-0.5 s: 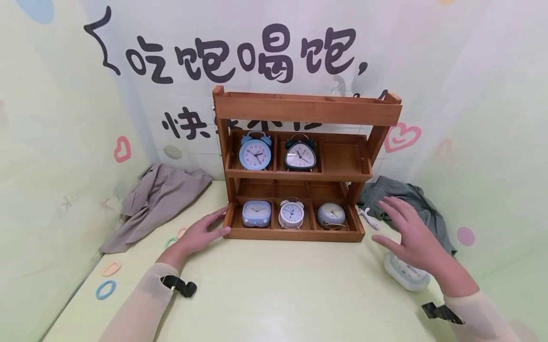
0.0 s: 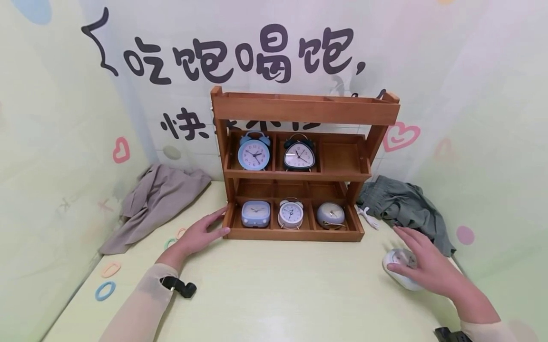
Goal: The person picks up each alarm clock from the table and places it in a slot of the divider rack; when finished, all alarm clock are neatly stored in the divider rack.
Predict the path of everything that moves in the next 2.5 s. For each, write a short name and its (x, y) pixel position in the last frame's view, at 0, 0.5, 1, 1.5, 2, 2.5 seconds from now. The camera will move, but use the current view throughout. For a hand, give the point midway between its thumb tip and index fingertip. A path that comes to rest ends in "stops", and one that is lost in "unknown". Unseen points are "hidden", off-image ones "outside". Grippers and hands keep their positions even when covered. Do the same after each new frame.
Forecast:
white rounded alarm clock: (403, 270) (403, 267) (403, 264) (396, 251) (366, 202) (346, 157)
right hand: (394, 249) (402, 267) (401, 264) (393, 250) (365, 202) (345, 158)

